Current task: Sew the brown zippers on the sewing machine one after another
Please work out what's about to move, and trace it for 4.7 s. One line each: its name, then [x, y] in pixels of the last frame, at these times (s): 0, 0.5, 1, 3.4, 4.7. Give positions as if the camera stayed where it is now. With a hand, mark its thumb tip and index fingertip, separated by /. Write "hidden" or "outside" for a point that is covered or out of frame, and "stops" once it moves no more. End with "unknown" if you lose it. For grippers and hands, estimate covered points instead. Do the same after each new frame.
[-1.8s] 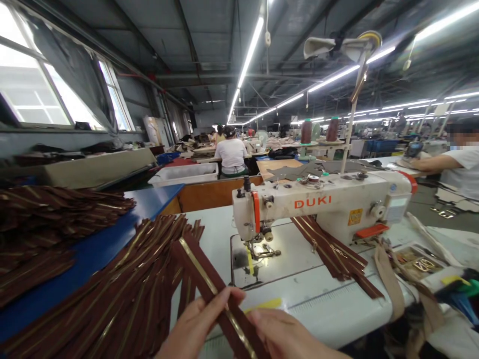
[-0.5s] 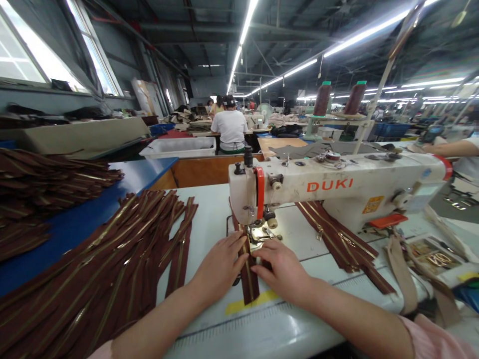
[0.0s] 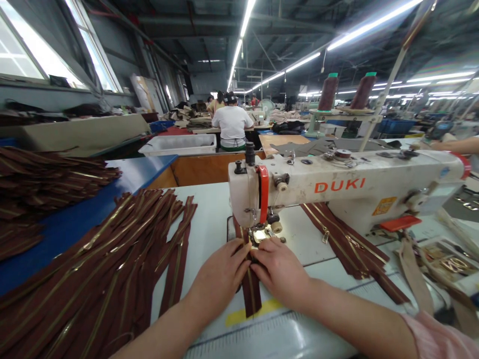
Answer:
left hand: [245, 260]/[252, 249] [243, 264]/[252, 252] [249, 260]/[254, 250] [261, 282]/[260, 259] [255, 266]/[257, 252]
right hand: [253, 264]/[252, 263] [252, 268]/[252, 269] [262, 229]/[259, 231] [253, 228]/[251, 227] [260, 260]/[259, 264]

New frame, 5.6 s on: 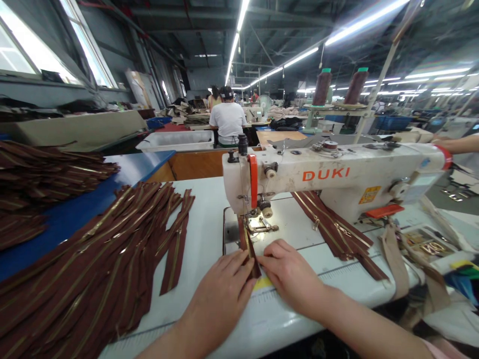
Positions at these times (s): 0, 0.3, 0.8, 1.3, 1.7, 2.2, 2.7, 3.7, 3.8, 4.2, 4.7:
left hand: [251, 276]/[257, 263] [251, 289]/[261, 276] [249, 292]/[261, 283] [245, 294]/[260, 285] [250, 281]/[262, 276] [250, 282]/[262, 275] [250, 284]/[264, 276] [247, 288]/[264, 278] [247, 287]/[264, 277] [246, 288]/[262, 279] [247, 283]/[259, 274]
right hand: [262, 264]/[259, 270] [268, 279]/[260, 285] [266, 282]/[259, 286] [265, 286]/[259, 285] [267, 289]/[259, 286] [268, 287]/[259, 285] [270, 288]/[265, 284] [256, 257]/[254, 258] [255, 258]/[255, 260] [254, 261]/[254, 259] [253, 256]/[254, 255]

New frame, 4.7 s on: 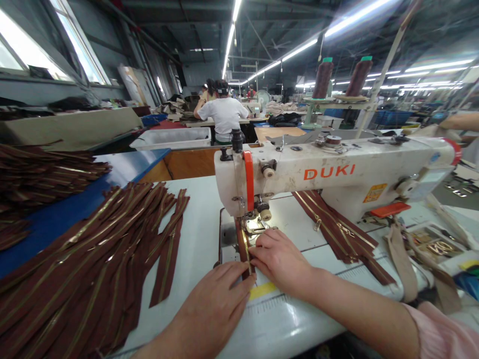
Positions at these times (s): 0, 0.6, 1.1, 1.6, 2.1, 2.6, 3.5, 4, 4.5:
brown zipper with gold teeth: [243, 243] [241, 228] [241, 228] [240, 225] [238, 222] [238, 223] [215, 243] [244, 285] [182, 299]
left hand: [244, 291]/[258, 281] [244, 260]/[252, 251] [244, 266]/[249, 249] [240, 251]/[247, 241] [241, 240]/[246, 235] [239, 241]/[245, 238] [216, 265]/[230, 264] [254, 301]/[259, 285] unknown
right hand: [251, 261]/[252, 259] [251, 244]/[251, 246] [253, 249]/[250, 251] [251, 244]/[250, 245] [251, 243]/[253, 248] [253, 242]/[254, 248] [262, 258]/[257, 266] [281, 277]/[282, 282] [230, 257]/[238, 260]

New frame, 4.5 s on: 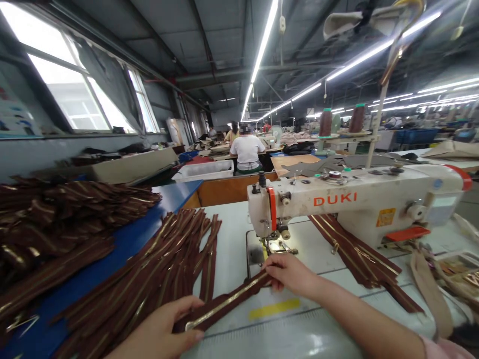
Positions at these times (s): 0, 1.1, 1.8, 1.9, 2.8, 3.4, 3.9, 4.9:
brown zipper with gold teeth: [225, 302] [226, 304] [229, 303] [229, 304] [263, 333] [270, 328] [275, 322] [276, 309]
right hand: [259, 271]/[265, 275] [277, 275]/[274, 278] [278, 271]/[278, 275] [279, 271]/[278, 275] [275, 267]/[274, 271] [273, 263]/[272, 269] [280, 279]/[275, 282] [278, 277]/[277, 276]

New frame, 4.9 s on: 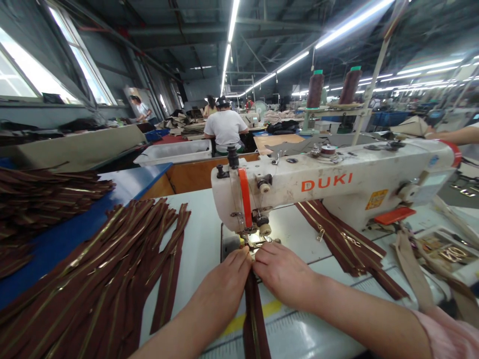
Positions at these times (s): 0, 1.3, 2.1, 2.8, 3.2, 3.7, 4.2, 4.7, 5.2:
left hand: [237, 273]/[252, 259] [240, 267]/[253, 259] [243, 269]/[253, 262] [242, 261]/[251, 259] [241, 262]/[250, 260] [240, 261]/[250, 259] [241, 264]/[251, 261] [242, 264]/[251, 262] [253, 332]/[266, 309]
right hand: [257, 276]/[256, 273] [258, 269]/[253, 267] [258, 271]/[254, 269] [258, 273]/[256, 271] [257, 273]/[256, 272] [258, 270]/[257, 270] [258, 271]/[257, 271] [260, 270]/[256, 269] [273, 295]/[262, 301]

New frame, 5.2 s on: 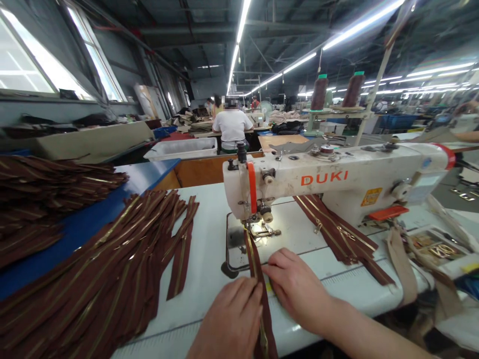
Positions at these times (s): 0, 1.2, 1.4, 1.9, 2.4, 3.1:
left hand: [254, 302]/[265, 286] [265, 318]/[272, 298] [266, 316]/[275, 298] [267, 313]/[277, 302] [262, 314]/[276, 303] [252, 287]/[264, 282]
right hand: [272, 275]/[262, 280] [277, 282]/[262, 282] [276, 286]/[261, 290] [274, 290]/[263, 295] [270, 297]/[266, 298] [276, 291]/[266, 289]

